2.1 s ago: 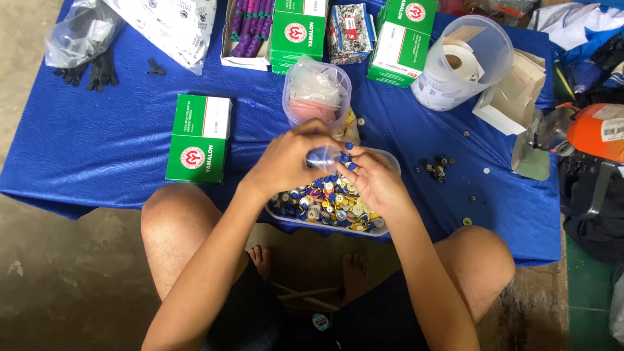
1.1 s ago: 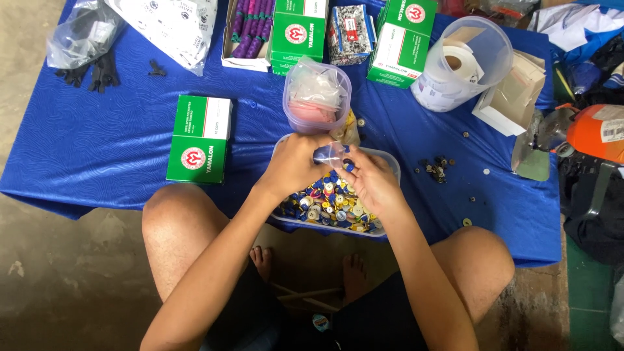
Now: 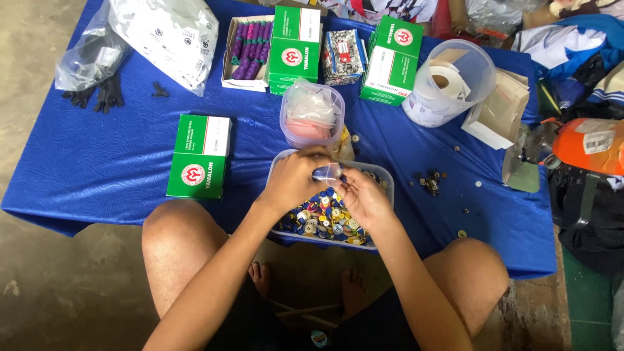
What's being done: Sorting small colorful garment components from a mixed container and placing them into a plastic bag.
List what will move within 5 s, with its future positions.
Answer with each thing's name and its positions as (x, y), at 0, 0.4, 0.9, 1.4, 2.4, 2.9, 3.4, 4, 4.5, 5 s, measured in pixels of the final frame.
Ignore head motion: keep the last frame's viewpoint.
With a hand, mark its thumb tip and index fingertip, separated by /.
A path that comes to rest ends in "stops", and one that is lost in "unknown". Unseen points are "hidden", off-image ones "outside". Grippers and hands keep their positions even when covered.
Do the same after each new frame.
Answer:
small clear plastic bag of blue buttons: (327, 174) (325, 175) (306, 166) (326, 188) (329, 186) (310, 163) (318, 164) (335, 181) stops
left hand: (330, 180)/(335, 170) (328, 184)/(333, 172) (317, 177)/(317, 171) (322, 193)/(330, 185) (323, 189)/(337, 181) (328, 172)/(327, 159) (337, 179)/(329, 167) (341, 194)/(334, 178) (339, 193)/(333, 176) (352, 190)/(344, 173)
right hand: (343, 170)/(336, 165) (339, 172)/(337, 170) (340, 175)/(331, 169) (341, 181)/(336, 176) (340, 179)/(339, 177) (342, 176)/(330, 161) (352, 174)/(341, 162) (354, 180)/(342, 161) (351, 188)/(341, 165) (351, 174)/(350, 158)

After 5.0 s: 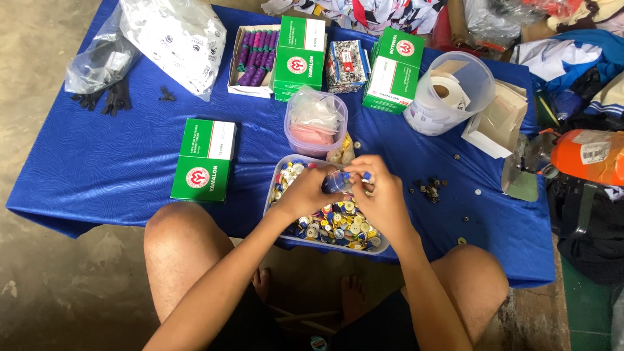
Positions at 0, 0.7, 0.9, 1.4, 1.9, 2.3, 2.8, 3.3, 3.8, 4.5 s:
small clear plastic bag of blue buttons: (337, 182) (312, 171) (308, 170) (320, 169) (335, 171) (335, 167) (327, 154) (309, 151) (300, 146) (319, 185)
left hand: (355, 194)/(347, 178) (321, 142)/(330, 149) (293, 136)/(337, 155) (326, 155)/(336, 152) (356, 179)/(351, 169) (353, 172)/(351, 162) (336, 155)/(326, 159) (306, 131)/(317, 141) (295, 123)/(308, 124) (326, 196)/(326, 184)
right hand: (355, 178)/(354, 163) (356, 186)/(344, 183) (357, 185)/(346, 176) (382, 175)/(366, 156) (357, 170)/(351, 164) (353, 174)/(352, 167) (357, 182)/(352, 178) (341, 196)/(344, 183) (315, 210)/(315, 193) (334, 196)/(330, 187)

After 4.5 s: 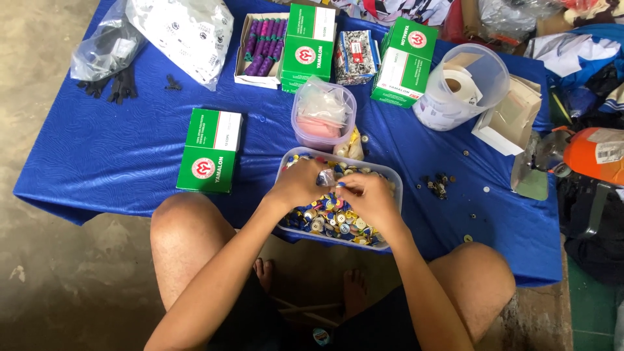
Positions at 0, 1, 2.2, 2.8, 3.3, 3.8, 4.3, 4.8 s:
small clear plastic bag of blue buttons: (326, 178) (343, 201) (334, 177) (328, 162) (328, 162) (341, 164) (340, 175) (343, 177)
blue button: (340, 184) hidden (344, 184) (349, 169) (352, 168) (367, 156) hidden hidden
left hand: (333, 190)/(333, 178) (341, 208)/(346, 201) (340, 186)/(340, 182) (345, 169)/(349, 161) (346, 168)/(352, 158) (355, 173)/(345, 167) (363, 183)/(350, 178) (370, 185)/(364, 179)
right hand: (341, 190)/(337, 181) (359, 201)/(356, 200) (347, 192)/(342, 182) (352, 180)/(352, 164) (356, 171)/(351, 160) (367, 162)/(365, 149) (347, 175)/(345, 166) (353, 177)/(353, 172)

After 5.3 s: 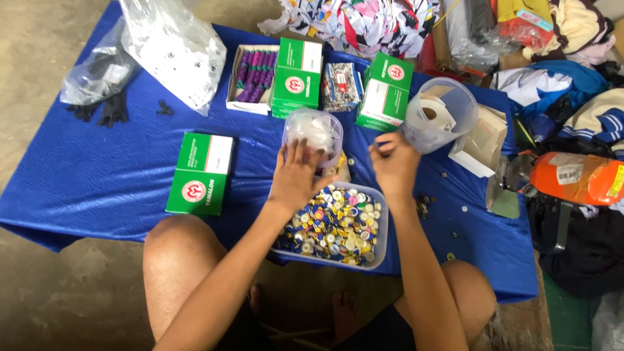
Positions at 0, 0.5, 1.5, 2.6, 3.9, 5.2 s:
small clear zip bag: hidden hidden (340, 178) (339, 176) (333, 203) (321, 209)
left hand: (337, 179)/(321, 154) (321, 154)/(318, 144) (331, 171)/(329, 165) (322, 159)/(323, 162) (347, 183)/(344, 205) (353, 200)/(351, 204)
right hand: (371, 149)/(376, 143) (346, 170)/(346, 166) (358, 182)/(352, 184) (352, 186)/(356, 184) (343, 195)/(342, 192) (345, 205)/(346, 200)

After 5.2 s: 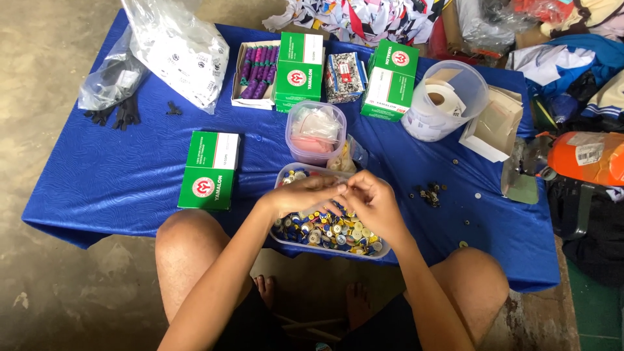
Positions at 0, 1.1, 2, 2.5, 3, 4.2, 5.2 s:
small clear zip bag: (322, 198) (320, 198) (317, 180) (317, 181) (320, 179) (322, 192) (321, 181)
pink button: hidden hidden (323, 206) (323, 206) (323, 206) hidden (338, 185)
left hand: (351, 187)/(353, 192) (331, 207)/(328, 197) (336, 181)/(339, 177) (334, 189)/(338, 181) (333, 189)/(333, 172) (319, 204)/(322, 195) (336, 196)/(336, 193)
right hand: (347, 193)/(348, 188) (329, 216)/(331, 208) (340, 190)/(338, 178) (339, 196)/(340, 177) (350, 188)/(347, 175) (344, 209)/(341, 204) (342, 195)/(342, 185)

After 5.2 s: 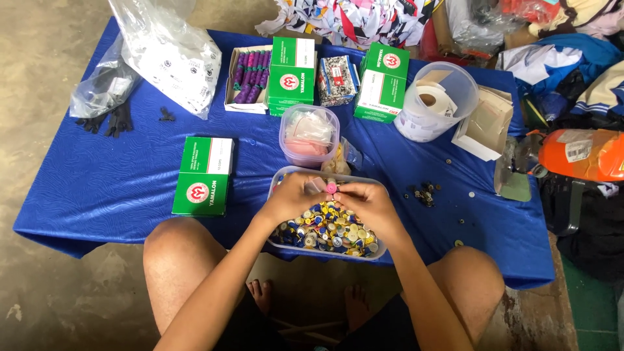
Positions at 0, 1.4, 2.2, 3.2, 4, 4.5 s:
small clear zip bag: (315, 184) (313, 175) (323, 199) (311, 198) (310, 182) (308, 182)
blue button: hidden hidden hidden (317, 204) (327, 187) (326, 185)
left hand: (330, 199)/(330, 195) (333, 178)/(333, 176) (340, 204)/(329, 209) (311, 206)/(308, 199) (327, 190)/(327, 184) (322, 185)/(324, 177)
right hand: (336, 197)/(335, 188) (337, 189)/(332, 184) (333, 198)/(329, 192) (317, 211)/(318, 201) (330, 196)/(332, 183) (331, 190)/(332, 180)

